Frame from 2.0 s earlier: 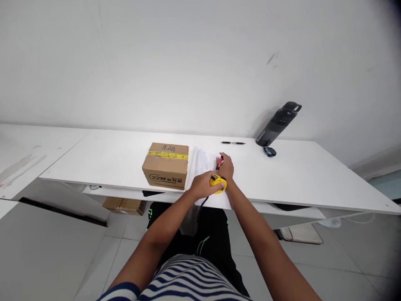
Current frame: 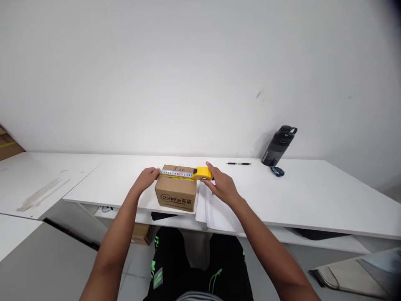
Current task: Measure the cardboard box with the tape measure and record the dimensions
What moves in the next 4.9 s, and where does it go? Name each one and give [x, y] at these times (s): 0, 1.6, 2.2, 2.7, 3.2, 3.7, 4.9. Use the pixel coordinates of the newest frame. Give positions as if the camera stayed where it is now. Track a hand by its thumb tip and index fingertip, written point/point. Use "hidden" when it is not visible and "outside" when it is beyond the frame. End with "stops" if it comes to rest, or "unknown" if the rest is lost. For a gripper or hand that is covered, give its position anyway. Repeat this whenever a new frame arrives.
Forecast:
yellow tape measure: [204, 173] [182, 173] [160, 171] [160, 173] [161, 169] [168, 171] [203, 185]
left hand: [160, 168]/[157, 176] [152, 176]/[156, 182] [165, 183]/[157, 172] [165, 185]/[155, 176] [165, 185]/[157, 175] [166, 186]/[163, 174] [173, 172]/[168, 170]
right hand: [203, 180]/[204, 163] [182, 172]/[182, 161] [160, 177]/[156, 163] [162, 176]/[154, 168] [161, 172]/[155, 164] [167, 175]/[159, 168] [206, 190]/[200, 176]

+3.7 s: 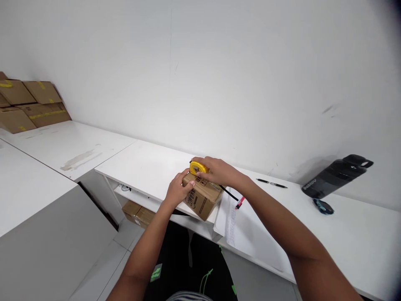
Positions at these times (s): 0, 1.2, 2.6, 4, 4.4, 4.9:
yellow tape measure: [198, 168] [234, 194] [238, 195] [234, 193] stops
cardboard box with yellow tape: [202, 194] [208, 189] [210, 187] [213, 184] stops
red and black pen: [240, 202] hidden hidden [266, 203] stops
left hand: [192, 182]/[190, 169] [203, 171]/[195, 167] [203, 169]/[200, 167] stops
right hand: [199, 173]/[191, 162] [240, 201]/[235, 183] [239, 203]/[240, 182] [245, 195]/[249, 206] stops

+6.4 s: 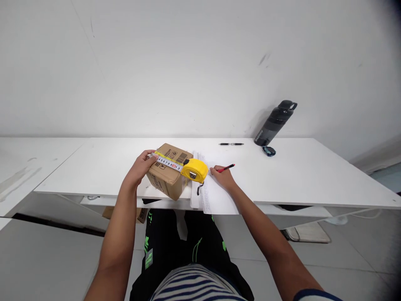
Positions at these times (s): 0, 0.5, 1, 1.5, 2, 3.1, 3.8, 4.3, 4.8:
yellow tape measure: [195, 171] [194, 171] [193, 167] [193, 162] [163, 209] [180, 159] [189, 154] [206, 150] [185, 164]
cardboard box with yellow tape: [170, 171] [168, 174] [167, 175] [161, 180] stops
red and black pen: [224, 168] [221, 174] [227, 190] stops
left hand: [159, 155]/[158, 153] [158, 156]/[157, 154] [156, 156]/[154, 157] [145, 159]/[140, 161] unknown
right hand: [211, 169]/[218, 175] [222, 167]/[218, 162] [200, 177]/[202, 156] [194, 173]/[196, 155] [155, 214]/[161, 199] [184, 169]/[178, 146] [187, 158]/[184, 142] [201, 157]/[212, 143] [181, 170]/[188, 154]

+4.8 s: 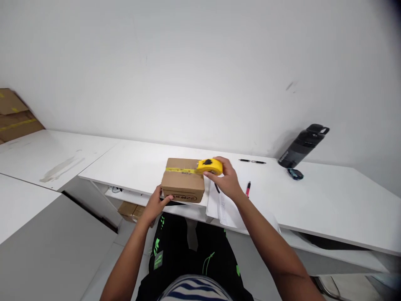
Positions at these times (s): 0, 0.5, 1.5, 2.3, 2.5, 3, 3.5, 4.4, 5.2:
yellow tape measure: [210, 166] [173, 162] [221, 165] [219, 167] [219, 167] [204, 165] [188, 165] [185, 169] [188, 167]
red and black pen: [247, 191] [247, 191] [247, 191] [247, 191] [247, 191] [247, 191] [247, 191] [248, 189] [244, 177]
left hand: [170, 193]/[165, 181] [177, 174]/[168, 165] [177, 175]/[170, 167] [177, 175]/[170, 168] [177, 175]/[170, 168] [176, 175]/[169, 168] [176, 176]/[169, 168] [191, 171]/[191, 161] [192, 169]/[192, 162]
right hand: [206, 171]/[213, 158] [172, 166]/[168, 155] [220, 169]/[217, 157] [223, 172]/[227, 148] [221, 173]/[221, 156] [208, 164]/[208, 148] [185, 169]/[184, 154] [247, 180]/[253, 174] [232, 171]/[226, 178]

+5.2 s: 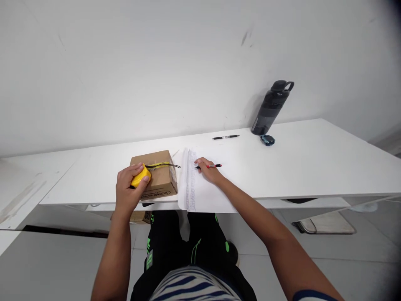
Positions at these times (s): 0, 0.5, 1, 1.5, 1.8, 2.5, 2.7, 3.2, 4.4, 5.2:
yellow tape measure: [141, 176] [139, 180] [139, 179] [139, 178] [139, 178] [138, 178] [139, 179] [132, 181] [171, 157] [174, 162]
red and black pen: [210, 166] [201, 167] [197, 168] [192, 168] [191, 169] [190, 169] [190, 169] [164, 194] stops
left hand: [146, 177]/[144, 170] [146, 180]/[143, 172] [146, 179]/[143, 171] [145, 178]/[143, 170] [145, 178]/[143, 170] [145, 178]/[142, 170] [145, 178]/[142, 170] [135, 186]/[129, 169] [119, 168]/[116, 175] [135, 167]/[136, 164]
right hand: [198, 161]/[196, 169] [195, 167]/[200, 175] [195, 166]/[199, 174] [196, 167]/[201, 175] [196, 167]/[202, 175] [197, 166]/[203, 173] [197, 166]/[204, 173] [201, 164]/[196, 158] [171, 161]/[169, 149] [172, 169]/[169, 153]

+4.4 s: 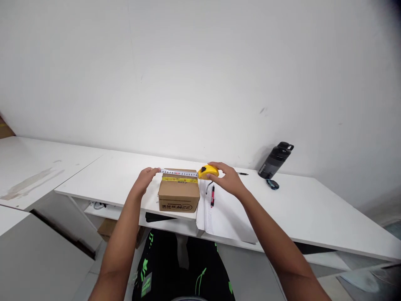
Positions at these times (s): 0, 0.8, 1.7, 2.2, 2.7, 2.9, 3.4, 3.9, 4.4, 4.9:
yellow tape measure: [208, 172] [205, 178] [195, 200] [201, 201] [189, 198] [187, 198] [191, 196] [190, 202] [212, 200] [212, 192]
cardboard box with yellow tape: [179, 189] [179, 189] [179, 189] [179, 189] [179, 189] [179, 189] [179, 189] [179, 189] [179, 189] [161, 200]
left hand: [162, 170]/[155, 175] [171, 174]/[166, 172] [182, 179]/[179, 187] [200, 170]/[188, 175] [195, 167]/[188, 171] [194, 168]/[187, 173] [194, 168]/[186, 173] [194, 167]/[187, 172] [202, 179]/[197, 177] [151, 208]/[148, 194]
right hand: [208, 175]/[207, 166] [205, 183]/[204, 169] [190, 202]/[193, 195] [195, 209]/[197, 207] [184, 198]/[187, 188] [183, 196]/[184, 186] [182, 195]/[191, 184] [180, 203]/[189, 192] [205, 204]/[215, 188] [224, 184]/[214, 182]

